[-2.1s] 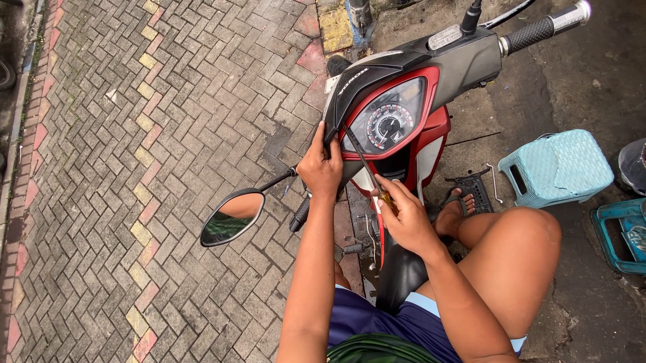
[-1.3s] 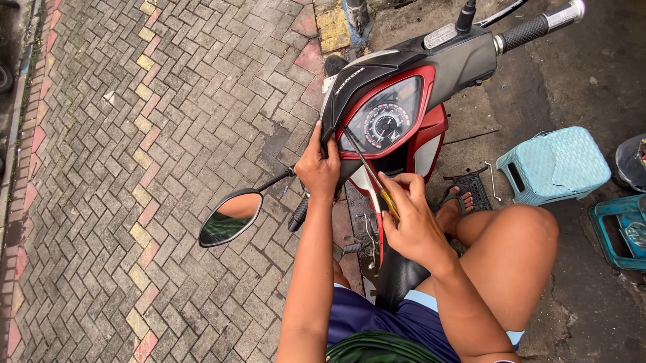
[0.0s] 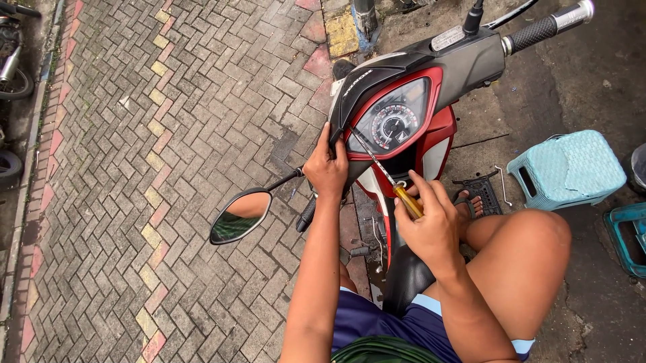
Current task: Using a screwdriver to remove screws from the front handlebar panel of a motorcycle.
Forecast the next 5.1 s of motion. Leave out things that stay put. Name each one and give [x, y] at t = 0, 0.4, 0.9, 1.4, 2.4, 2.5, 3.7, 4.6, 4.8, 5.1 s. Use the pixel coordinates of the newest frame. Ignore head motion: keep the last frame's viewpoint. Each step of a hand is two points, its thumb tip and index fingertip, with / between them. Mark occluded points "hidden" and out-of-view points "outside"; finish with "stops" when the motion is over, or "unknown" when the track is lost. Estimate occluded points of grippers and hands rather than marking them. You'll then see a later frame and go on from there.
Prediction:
yellow-handled screwdriver: [390, 178] [389, 179] [397, 175] [390, 180] [380, 175] [377, 177] stops
right hand: [401, 200]/[409, 174] [397, 205]/[404, 175] [415, 191]/[415, 175] [401, 203]/[407, 181] [382, 199]/[393, 192] [386, 194]/[388, 195] [378, 189]/[365, 195] [384, 184]/[365, 194] [379, 189]/[376, 195] [386, 183]/[370, 194]

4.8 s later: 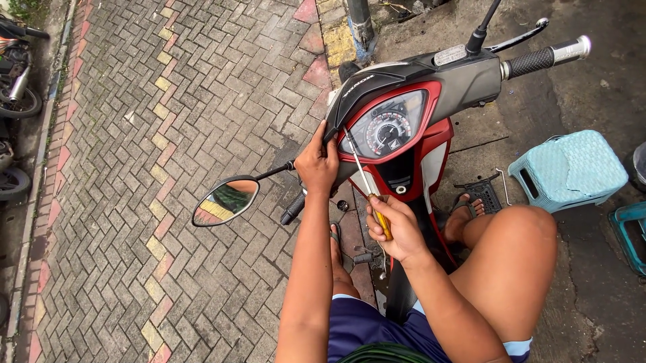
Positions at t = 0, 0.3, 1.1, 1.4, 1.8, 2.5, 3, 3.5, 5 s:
right hand: [374, 197]/[371, 202] [380, 190]/[365, 202] [375, 195]/[363, 204] [368, 200]/[369, 205] [370, 197]/[364, 204] [375, 195]/[361, 206] [375, 194]/[357, 205] [376, 193]/[361, 206] [376, 197]/[366, 187]

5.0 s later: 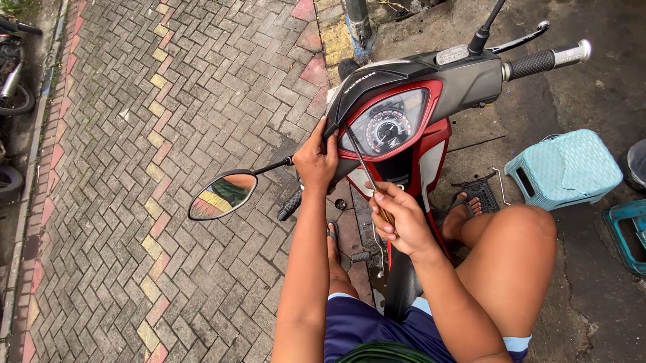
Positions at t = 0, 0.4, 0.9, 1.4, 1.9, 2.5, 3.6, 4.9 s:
yellow-handled screwdriver: [372, 184] [392, 182] [398, 176] [393, 170] [432, 174] [425, 169] [425, 163] [420, 159]
left hand: [334, 134]/[326, 120] [334, 129]/[326, 117] [329, 129]/[325, 114] [329, 132]/[324, 118] [347, 170]/[345, 153] [408, 194]/[414, 167] [391, 165]/[393, 161] [386, 98]/[381, 95]
right hand: [377, 195]/[367, 185] [399, 201]/[389, 189] [404, 195]/[395, 182] [398, 189]/[392, 172] [430, 196]/[433, 175] [420, 191]/[424, 180] [424, 191]/[430, 168] [427, 181]/[425, 165]

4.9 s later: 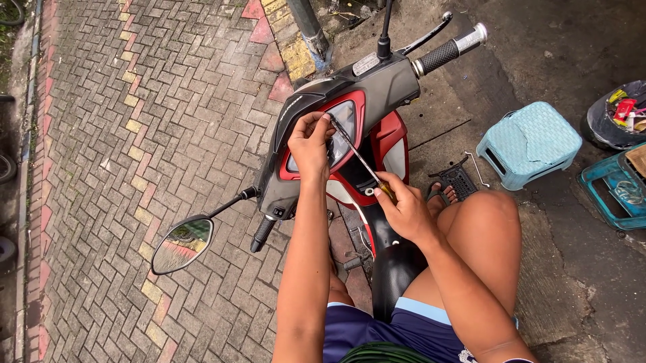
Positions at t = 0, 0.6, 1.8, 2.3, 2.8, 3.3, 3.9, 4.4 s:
yellow-handled screwdriver: [367, 168] [359, 166] [357, 169] [359, 164] [358, 153] [365, 147] [371, 151] [364, 167]
left hand: [327, 116]/[323, 113] [325, 108]/[318, 117] [324, 109]/[326, 115] [324, 109]/[324, 115] [313, 118]/[309, 124] [315, 112]/[305, 95] [319, 107]/[314, 93] [323, 107]/[323, 92]
right hand: [378, 188]/[374, 173] [364, 187]/[362, 170] [359, 187]/[360, 171] [364, 184]/[363, 169] [366, 175]/[364, 160] [378, 168]/[381, 153] [381, 162]/[381, 148] [373, 177]/[360, 176]

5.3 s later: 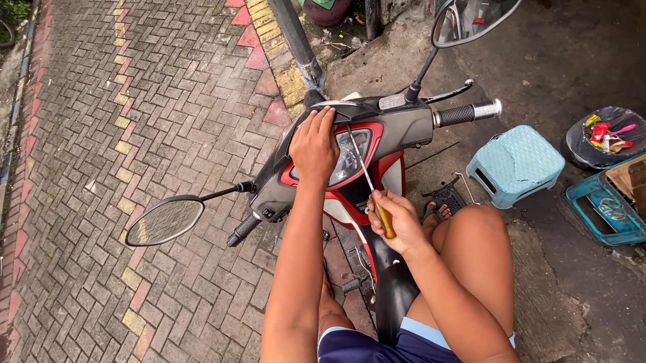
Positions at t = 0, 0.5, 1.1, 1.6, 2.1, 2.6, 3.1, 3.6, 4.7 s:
right hand: [377, 192]/[371, 197] [373, 195]/[369, 200] [376, 195]/[369, 198] [372, 196]/[368, 200] [379, 188]/[367, 199] [381, 186]/[360, 200] [378, 189]/[364, 203] [378, 190]/[364, 203] [374, 193]/[356, 187]

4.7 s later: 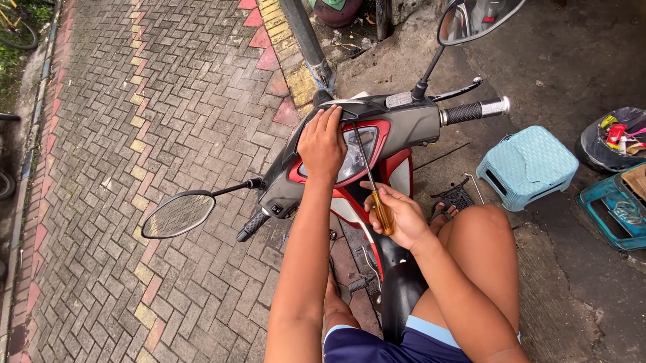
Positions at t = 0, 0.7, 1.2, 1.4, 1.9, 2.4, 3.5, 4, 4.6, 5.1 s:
yellow-handled screwdriver: [370, 179] [379, 179] [378, 175] [375, 176] [375, 177] [375, 176] [467, 158] [461, 138] [486, 116] [449, 54]
motorcycle handlebar with speedometer panel: [342, 154] [341, 154] [341, 153] [340, 154] [339, 156] [339, 156] [340, 129] [340, 129] [340, 129] [345, 152]
left hand: [341, 122]/[340, 109] [341, 122]/[338, 109] [338, 122]/[336, 109] [337, 122]/[336, 109] [336, 123]/[335, 110] [336, 122]/[335, 109] [314, 121]/[309, 54] unknown
right hand: [380, 190]/[363, 184] [387, 184]/[369, 174] [385, 187]/[377, 186] [383, 186]/[373, 182] [383, 180]/[367, 179] [384, 179]/[364, 178] [458, 177]/[460, 159] [456, 154]/[458, 142] [463, 139]/[462, 130] [436, 56]/[429, 60]

